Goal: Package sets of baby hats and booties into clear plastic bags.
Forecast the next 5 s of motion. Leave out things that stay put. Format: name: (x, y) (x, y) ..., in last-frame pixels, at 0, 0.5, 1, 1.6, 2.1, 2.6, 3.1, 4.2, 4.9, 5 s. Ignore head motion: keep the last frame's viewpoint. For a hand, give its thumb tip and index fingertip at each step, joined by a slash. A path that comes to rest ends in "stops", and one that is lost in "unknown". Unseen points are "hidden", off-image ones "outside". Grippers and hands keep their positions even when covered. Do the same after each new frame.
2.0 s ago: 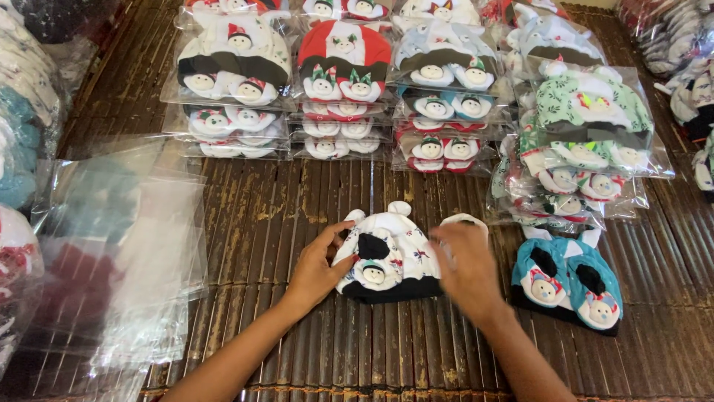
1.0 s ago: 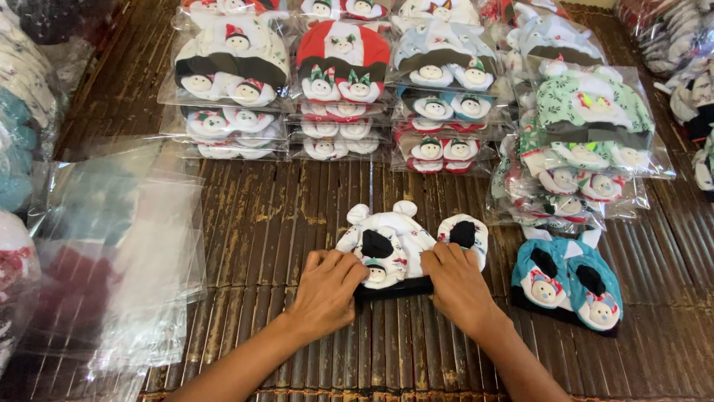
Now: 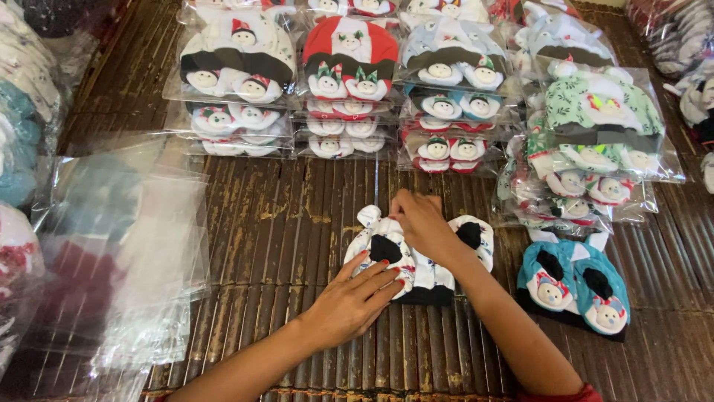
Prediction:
white baby hat with ears and black brim: (408, 259) (407, 258) (407, 257) (404, 253) (403, 244) (406, 242) (401, 251) stops
white baby bootie with snowman face: (388, 259) (388, 261) (388, 260) (387, 259) (384, 252) (388, 254) (441, 239) (383, 296) stops
left hand: (383, 303)/(398, 283) (386, 306)/(400, 285) (385, 305)/(399, 284) (392, 304)/(385, 254) (378, 283)/(374, 271) (358, 288)/(369, 268) (369, 285)/(374, 269) (384, 275)/(389, 259) (398, 221)/(391, 193) (401, 228)/(391, 208)
right hand: (399, 219)/(397, 216) (388, 215)/(391, 213) (379, 215)/(388, 211) (401, 205)/(396, 196) (385, 288)/(381, 257) (397, 282)/(387, 259) (448, 236)/(443, 221) (384, 312)/(380, 288) (391, 323)/(386, 296) (387, 323)/(383, 296)

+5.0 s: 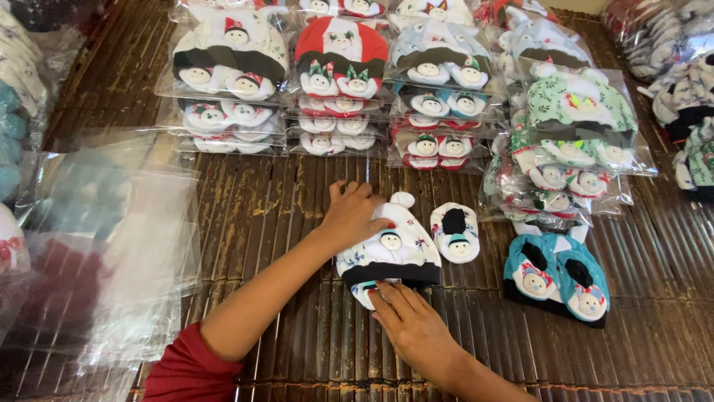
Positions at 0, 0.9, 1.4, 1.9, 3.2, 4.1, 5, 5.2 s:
white baby bootie with snowman face: (368, 293) (369, 287) (368, 289) (382, 299) stops
white baby bootie with snowman face: (455, 232) (455, 232) (455, 232) (455, 232) (398, 283) (422, 275) (422, 284) (423, 287)
left hand: (391, 224)/(381, 205) (389, 214)/(387, 177) (385, 254)/(399, 242) (385, 261)/(396, 252) (390, 253)/(395, 250) (383, 273)/(408, 246) (396, 273)/(410, 257) (408, 275)/(419, 248)
right hand: (377, 318)/(373, 291) (376, 315)/(371, 291) (377, 314)/(376, 302) (404, 298)/(404, 293) (410, 315)/(395, 292) (420, 305)/(413, 270) (441, 284)/(444, 277) (434, 281)/(444, 274)

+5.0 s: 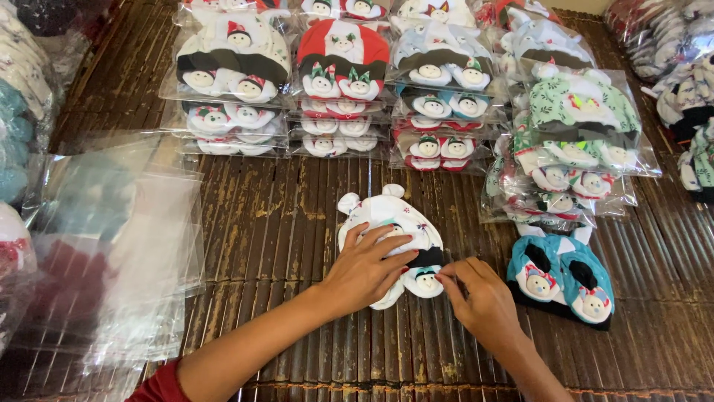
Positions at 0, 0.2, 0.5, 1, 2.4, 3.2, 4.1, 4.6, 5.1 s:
white baby bootie with snowman face: (387, 296) (387, 296) (387, 296) (387, 296) (386, 294) (372, 293) stops
white baby bootie with snowman face: (424, 281) (424, 285) (423, 283) (421, 283) (423, 282) (409, 295) stops
clear plastic bag: (153, 260) (153, 260) (153, 260) (153, 260) (153, 260) (153, 260) (150, 259) (159, 254) (324, 240)
left hand: (398, 271)/(412, 255) (410, 274)/(420, 247) (394, 275)/(416, 249) (394, 281)/(418, 254) (379, 288)/(378, 274) (350, 275)/(372, 260) (181, 256)/(166, 239) (198, 235)/(197, 239) (360, 213)/(350, 215)
right hand: (442, 282)/(446, 275) (436, 280)/(445, 272) (432, 279)/(430, 268) (428, 283)/(424, 266) (444, 253)/(445, 247) (428, 270)/(446, 271) (429, 270)/(426, 259) (428, 272)/(423, 262) (373, 279)/(368, 265)

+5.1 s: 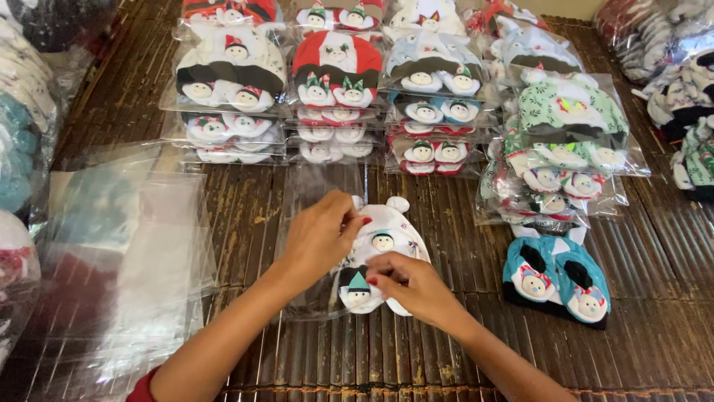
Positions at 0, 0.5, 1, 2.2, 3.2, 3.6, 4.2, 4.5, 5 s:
white baby hat with ears and black brim: (383, 246) (383, 246) (383, 246) (381, 245) (458, 314) (406, 291) (409, 289) (406, 288) (400, 287)
white baby bootie with snowman face: (359, 296) (359, 296) (359, 296) (360, 298) (458, 381) (406, 352) stops
white baby bootie with snowman face: (403, 304) (403, 304) (403, 304) (411, 298) (510, 372) (445, 337) (446, 343) (444, 343) (443, 333)
clear plastic bag: (321, 243) (360, 211) (362, 216) (354, 217) (359, 236) (359, 232) (340, 226) (343, 229) (340, 232)
left hand: (358, 218)/(348, 219) (380, 278)/(391, 238) (374, 270)/(396, 247) (362, 254)/(368, 235) (378, 275)/(393, 271) (379, 281)/(388, 269) (378, 247)/(393, 237) (393, 259)/(414, 247) (396, 270)/(413, 250)
right hand: (372, 282)/(367, 269) (416, 237)/(411, 247) (420, 234)/(417, 250) (388, 248)/(398, 236) (477, 322)/(468, 290) (416, 290)/(419, 270) (386, 305)/(377, 275) (379, 307)/(380, 286) (390, 306)/(383, 294)

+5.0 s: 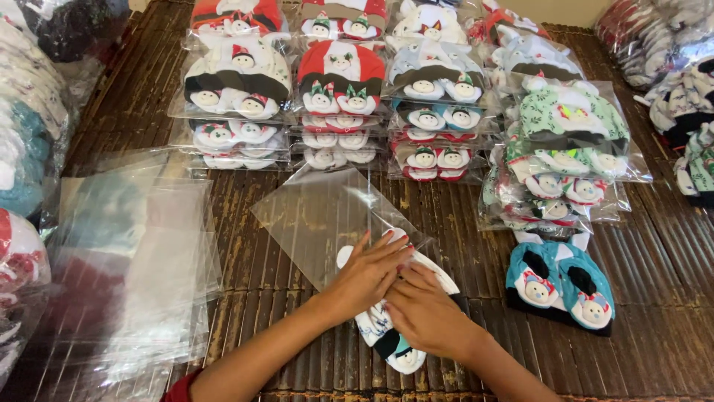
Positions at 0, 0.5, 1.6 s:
white baby hat with ears and black brim: (399, 288) (394, 285) (378, 249)
white baby bootie with snowman face: (404, 354) (403, 347) (391, 300)
white baby bootie with snowman face: (442, 334) (441, 324) (422, 276)
clear plastic bag: (339, 234) (341, 233) (353, 230)
left hand: (395, 271)/(412, 251) (401, 279)/(415, 257) (364, 309)/(384, 271)
right hand: (389, 307)/(383, 295) (428, 294)/(436, 280) (432, 253)/(421, 236)

